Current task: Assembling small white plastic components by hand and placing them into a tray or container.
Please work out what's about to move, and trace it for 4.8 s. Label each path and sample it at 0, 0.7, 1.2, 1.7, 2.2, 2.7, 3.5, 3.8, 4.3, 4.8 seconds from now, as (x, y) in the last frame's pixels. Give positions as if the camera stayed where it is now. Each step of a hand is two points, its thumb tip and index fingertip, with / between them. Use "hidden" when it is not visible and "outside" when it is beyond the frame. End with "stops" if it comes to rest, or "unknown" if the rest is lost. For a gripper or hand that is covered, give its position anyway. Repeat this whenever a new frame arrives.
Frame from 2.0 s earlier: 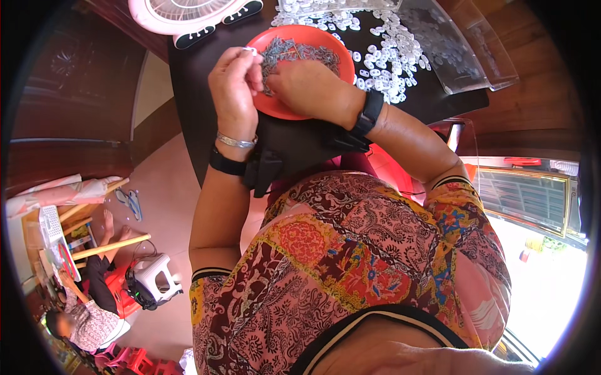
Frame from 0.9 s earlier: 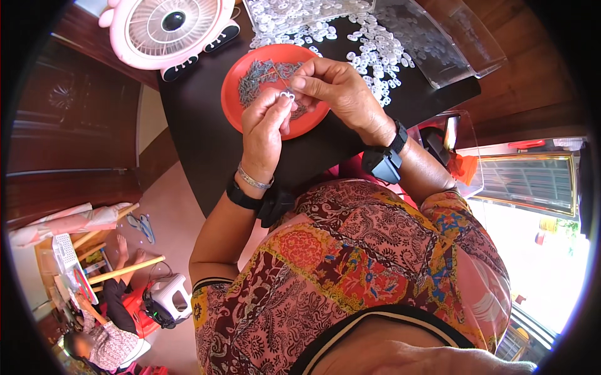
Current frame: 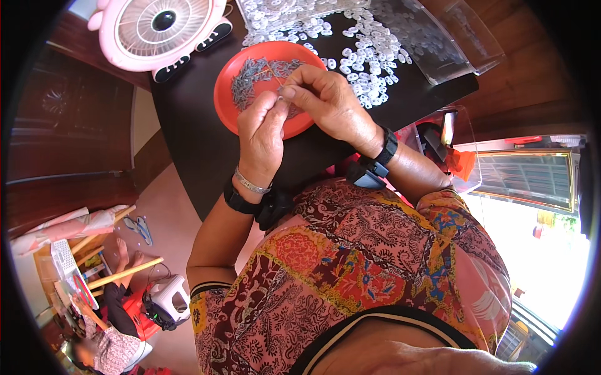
white plastic base piece: (281, 98) (291, 102) (290, 102) (288, 103) (287, 102) (300, 90) (298, 92) (300, 91) (306, 93) (312, 99)
white oval plastic cap: hidden hidden hidden hidden hidden hidden hidden hidden (351, 63) (322, 83)
small metal pin: (281, 92) (291, 98) (291, 98) (290, 98) (288, 96) (302, 83) (300, 87) (302, 86) (307, 88) (315, 93)
left hand: (285, 100)/(282, 117) (292, 104)/(291, 119) (297, 112)/(296, 121) (287, 102)/(289, 115) (284, 100)/(290, 114) (297, 89)/(303, 100) (296, 90)/(302, 104) (297, 90)/(303, 103) (303, 95)/(307, 107) (311, 101)/(313, 112)
right hand: (287, 91)/(287, 96) (297, 94)/(296, 96) (302, 106)/(309, 106) (379, 82)/(381, 80) (371, 78)/(369, 75) (361, 76)/(363, 72) (360, 78)/(360, 73) (366, 70)/(366, 64) (358, 66)/(357, 61) (331, 83)/(326, 78)

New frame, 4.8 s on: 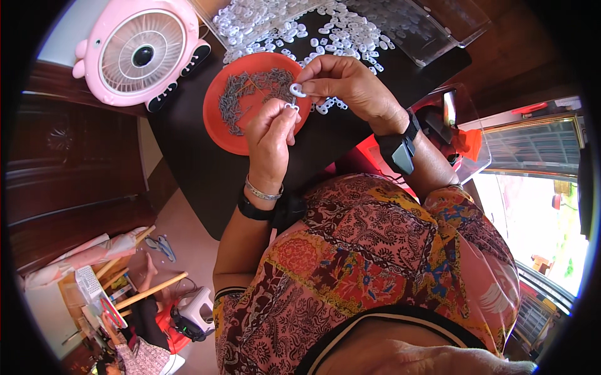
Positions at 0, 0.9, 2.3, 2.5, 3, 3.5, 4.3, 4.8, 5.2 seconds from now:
white oval plastic cap: (297, 90) (290, 102) hidden hidden hidden hidden hidden hidden hidden
white plastic base piece: hidden hidden hidden hidden hidden hidden (312, 112) (242, 93) (245, 96)
left hand: (290, 110)/(295, 120) (288, 108)/(295, 121) (276, 109)/(295, 114) (279, 109)/(298, 116) (274, 107)/(292, 113) (279, 106)/(296, 114) (292, 109)/(300, 118) (239, 95)/(248, 99) (246, 97)/(249, 103)
right hand: (306, 88)/(300, 84) (300, 105)/(294, 98) (293, 121)/(285, 106) (310, 100)/(307, 89) (376, 40)/(375, 33) (370, 86)/(371, 83) (318, 115)/(308, 105) (283, 93)/(286, 88) (283, 96)/(285, 91)

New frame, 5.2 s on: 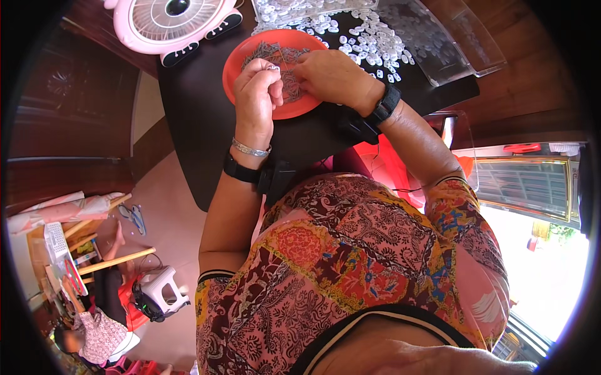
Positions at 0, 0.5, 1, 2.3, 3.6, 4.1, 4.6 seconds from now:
white plastic base piece: (273, 68) (271, 69) hidden (301, 78) (306, 84) (309, 82) (297, 77)
left hand: (274, 70)/(275, 76) (273, 70)/(275, 78) (277, 71)/(279, 78) (299, 79)/(300, 89) (306, 88)/(302, 90) (309, 85)/(306, 89) (298, 78)/(296, 89)
right hand: (304, 81)/(306, 77) (294, 89)/(295, 79) (295, 79)/(293, 72) (309, 69)/(303, 71) (313, 77)/(316, 79) (314, 79)/(321, 81) (341, 98)/(344, 92)

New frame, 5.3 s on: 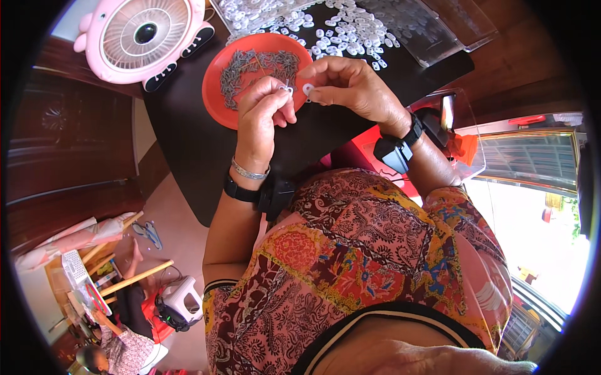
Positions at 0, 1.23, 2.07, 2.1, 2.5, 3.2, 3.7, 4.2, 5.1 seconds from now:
white oval plastic cap: (308, 89) (291, 79) (293, 88) (293, 88) (293, 92) (292, 97) hidden hidden hidden
right hand: (310, 91)/(309, 89) (301, 81)/(295, 75) (298, 104)/(296, 85) (299, 105)/(296, 85) (295, 110)/(288, 86) (292, 107)/(287, 91) (304, 94)/(301, 80) outside (340, 61)/(343, 57)

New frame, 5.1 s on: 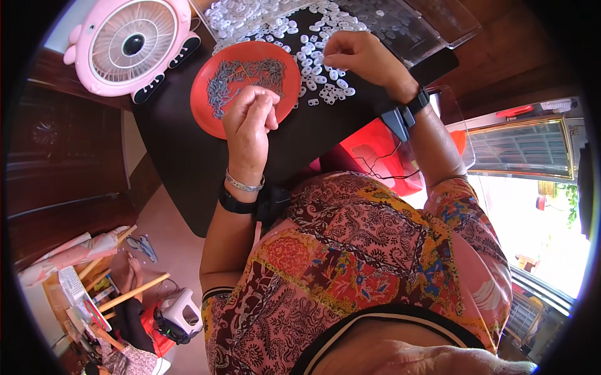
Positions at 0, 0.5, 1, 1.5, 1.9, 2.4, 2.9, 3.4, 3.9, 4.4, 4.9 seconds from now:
white plastic base piece: hidden (235, 79) (228, 85) (241, 85) (259, 91) (263, 94) (261, 93) (258, 93) (263, 94) (270, 96) (264, 96)
left hand: (265, 94)/(276, 102) (231, 82)/(243, 82) (227, 85)/(235, 89) (239, 86)/(246, 93) (256, 93)/(265, 100) (263, 95)/(265, 105) (264, 95)/(270, 104) (257, 94)/(260, 102) (260, 96)/(265, 102) (265, 96)/(271, 105) (261, 96)/(266, 105)
right hand: (326, 65)/(329, 61) (243, 79)/(245, 72) (270, 90)/(274, 89) (266, 93)/(267, 88) (273, 83)/(271, 81) (266, 84)/(264, 88) (270, 88)/(277, 88) (319, 79)/(317, 75) (309, 79)/(308, 74) (289, 87)/(279, 78) (282, 78)/(273, 72)

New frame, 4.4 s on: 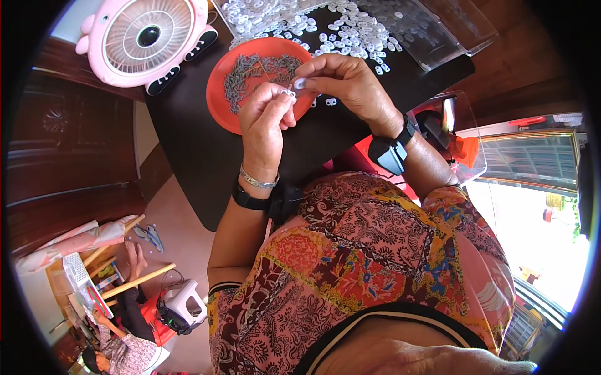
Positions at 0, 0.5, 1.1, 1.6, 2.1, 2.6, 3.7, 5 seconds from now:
white oval plastic cap: (300, 83) (292, 75) (290, 79) (284, 87) (285, 93) (290, 98) hidden hidden
right hand: (308, 85)/(298, 76) (301, 76)/(293, 70) (300, 77)/(292, 72) (294, 94)/(288, 83) (295, 108)/(285, 87) (291, 109)/(285, 93) (295, 113)/(291, 98) (368, 21)/(373, 7)

